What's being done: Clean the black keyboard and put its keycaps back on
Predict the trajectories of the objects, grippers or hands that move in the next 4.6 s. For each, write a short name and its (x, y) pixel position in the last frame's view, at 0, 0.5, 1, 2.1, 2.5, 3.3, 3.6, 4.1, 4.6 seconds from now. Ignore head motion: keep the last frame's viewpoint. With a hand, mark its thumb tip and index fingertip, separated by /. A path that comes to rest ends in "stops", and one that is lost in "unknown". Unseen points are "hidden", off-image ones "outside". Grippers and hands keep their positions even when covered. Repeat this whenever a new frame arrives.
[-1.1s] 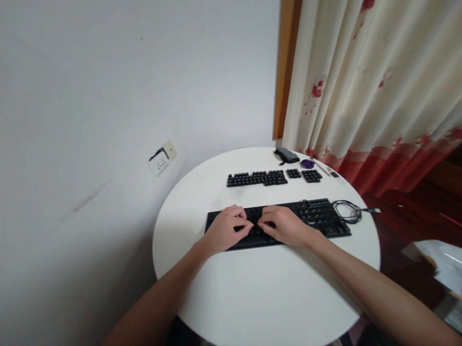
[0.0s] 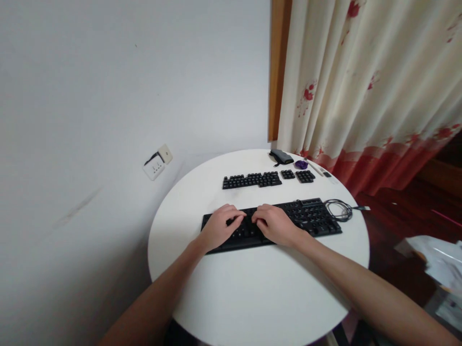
small black keycap: hidden (259, 185) (260, 188) (260, 223) (259, 229) (260, 232) hidden hidden hidden
small black keycap: hidden (267, 183) (265, 188) (264, 222) (263, 228) (264, 231) hidden hidden hidden
left hand: (243, 216)/(247, 217) (258, 187)/(260, 184) (261, 189)/(262, 188) (260, 225)/(260, 224) (261, 231)/(260, 233) (262, 234)/(261, 235) (261, 235)/(260, 238) (252, 217)/(257, 220) (256, 230)/(262, 236)
right hand: (260, 220)/(254, 225) (271, 187)/(267, 184) (267, 186)/(268, 187) (266, 223)/(263, 224) (265, 230)/(265, 232) (266, 233)/(267, 237) (267, 234)/(270, 237) (272, 219)/(264, 223) (273, 228)/(264, 235)

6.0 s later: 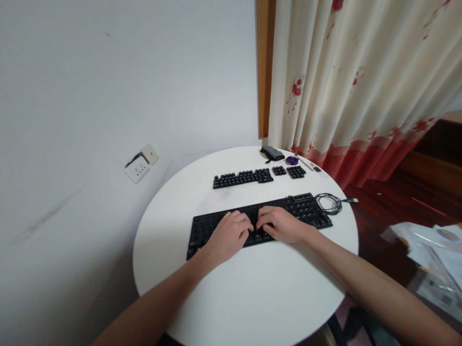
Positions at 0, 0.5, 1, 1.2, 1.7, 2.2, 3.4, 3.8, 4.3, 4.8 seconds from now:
small black keycap: hidden hidden hidden hidden (261, 180) (262, 185) (265, 227) (266, 230) hidden hidden
wide black keycap: (263, 182) (263, 182) (263, 182) (263, 182) (267, 180) (268, 187) (271, 194) stops
left hand: (246, 228)/(253, 233) (245, 225)/(253, 230) (244, 197)/(250, 192) (254, 187)/(256, 182) (260, 181)/(261, 181) (261, 185)/(261, 185) (266, 229)/(268, 229) (267, 231)/(269, 231) (267, 233)/(268, 234) (263, 225)/(265, 229)
right hand: (266, 226)/(257, 233) (265, 223)/(256, 230) (276, 190)/(269, 187) (275, 182)/(270, 179) (272, 180)/(267, 180) (271, 187)/(271, 187) (274, 196)/(273, 195) stops

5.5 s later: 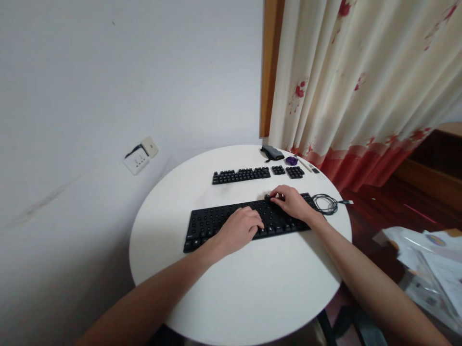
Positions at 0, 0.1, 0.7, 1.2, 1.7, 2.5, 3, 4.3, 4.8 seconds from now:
wide black keycap: (268, 196) (267, 196) (268, 197) (273, 216) (270, 221) stops
left hand: (256, 224)/(265, 230) (257, 224)/(265, 230) (257, 224)/(265, 230) (258, 222)/(267, 226) (268, 224)/(270, 223) (267, 224)/(271, 225) (259, 226)/(274, 227) (267, 228)/(274, 229) (265, 228)/(272, 228)
right hand: (272, 199)/(270, 198) (271, 199)/(270, 198) (272, 200)/(270, 199) (276, 217)/(272, 217) (274, 221)/(270, 223) (277, 222)/(275, 225) (276, 219)/(276, 228) stops

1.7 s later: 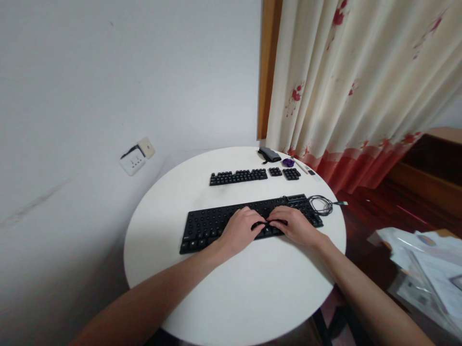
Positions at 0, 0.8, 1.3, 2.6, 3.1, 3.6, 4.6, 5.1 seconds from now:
left hand: (265, 225)/(267, 225) (264, 226)/(268, 226) (256, 227)/(271, 228) (264, 229)/(271, 230) (261, 230)/(269, 229) (261, 229)/(271, 228) (259, 224)/(270, 221) (283, 193)/(288, 193)
right hand: (271, 222)/(267, 224) (274, 223)/(271, 226) (273, 221)/(273, 229) (271, 221)/(274, 231) (272, 221)/(273, 230) (272, 220)/(273, 229) (275, 214)/(273, 222) (308, 177)/(304, 175)

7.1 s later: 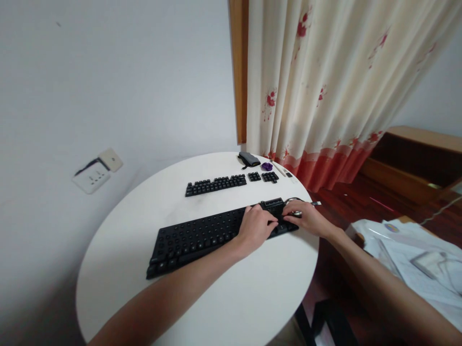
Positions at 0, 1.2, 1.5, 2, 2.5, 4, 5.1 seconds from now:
left hand: (278, 223)/(279, 222) (280, 226)/(279, 225) (280, 226)/(279, 226) (280, 228)/(279, 228) (286, 234)/(283, 226) stops
right hand: (283, 217)/(283, 217) (284, 224)/(278, 226) (284, 224)/(278, 226) (285, 224)/(281, 228) (287, 186)/(282, 184) (287, 220)/(287, 221) (292, 223)/(284, 219)

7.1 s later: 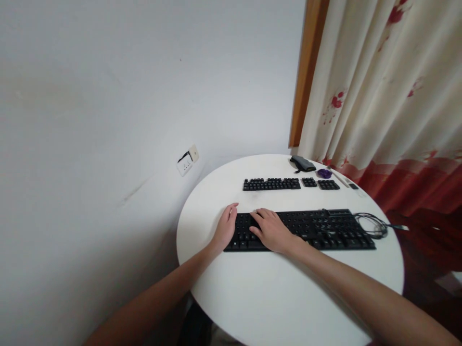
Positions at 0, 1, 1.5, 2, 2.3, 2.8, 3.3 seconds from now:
small black keycap: hidden hidden hidden (251, 189) (251, 189) (250, 197) (256, 207)
left hand: (234, 207)/(239, 204) (245, 190)/(246, 184) (246, 192)/(248, 190) (244, 194)/(245, 193) (243, 196)/(245, 193) (242, 198)/(244, 196) (243, 199)/(245, 197)
right hand: (251, 227)/(250, 215) (261, 217)/(259, 212) (262, 216)/(258, 214) (260, 199)/(258, 198) (253, 190)/(252, 191) (249, 196)/(250, 199) (256, 208)/(255, 207)

